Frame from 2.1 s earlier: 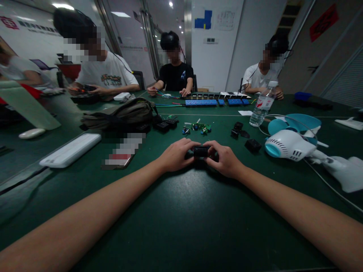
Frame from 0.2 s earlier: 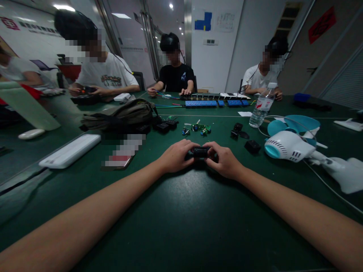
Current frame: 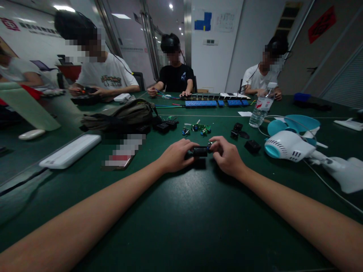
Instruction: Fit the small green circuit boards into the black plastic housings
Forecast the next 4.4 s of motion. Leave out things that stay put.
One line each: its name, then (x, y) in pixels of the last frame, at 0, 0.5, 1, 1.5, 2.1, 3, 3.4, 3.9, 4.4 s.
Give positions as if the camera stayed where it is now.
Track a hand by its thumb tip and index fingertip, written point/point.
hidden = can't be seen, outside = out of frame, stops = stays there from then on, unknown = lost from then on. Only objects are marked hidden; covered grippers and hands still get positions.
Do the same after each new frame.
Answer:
left hand: (195, 158)/(198, 149) (195, 158)/(199, 149) (195, 158)/(199, 148) (195, 158)/(200, 148) (194, 160)/(199, 148) (197, 160)/(199, 150) (197, 163)/(198, 155) (197, 164)/(194, 158) (198, 163)/(195, 157)
right hand: (215, 153)/(209, 142) (212, 151)/(208, 140) (207, 158)/(202, 149) (207, 159)/(200, 146) (205, 161)/(198, 149) (207, 161)/(201, 150) (206, 163)/(199, 153) stops

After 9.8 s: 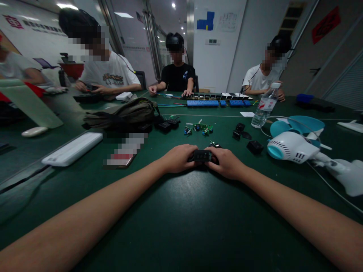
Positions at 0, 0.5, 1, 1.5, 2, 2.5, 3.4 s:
black plastic housing: (201, 156) (203, 154) (197, 140) (188, 148) (192, 149) stops
left hand: (199, 163)/(196, 158) (200, 162)/(200, 153) (195, 148)/(193, 140) (194, 153)/(194, 142) (192, 155)/(196, 143) (193, 155)/(200, 143) (193, 154)/(196, 144)
right hand: (207, 164)/(203, 154) (207, 162)/(202, 151) (214, 152)/(210, 142) (212, 150)/(210, 147) (211, 155)/(210, 154) (213, 155)/(209, 146) (213, 154)/(208, 147)

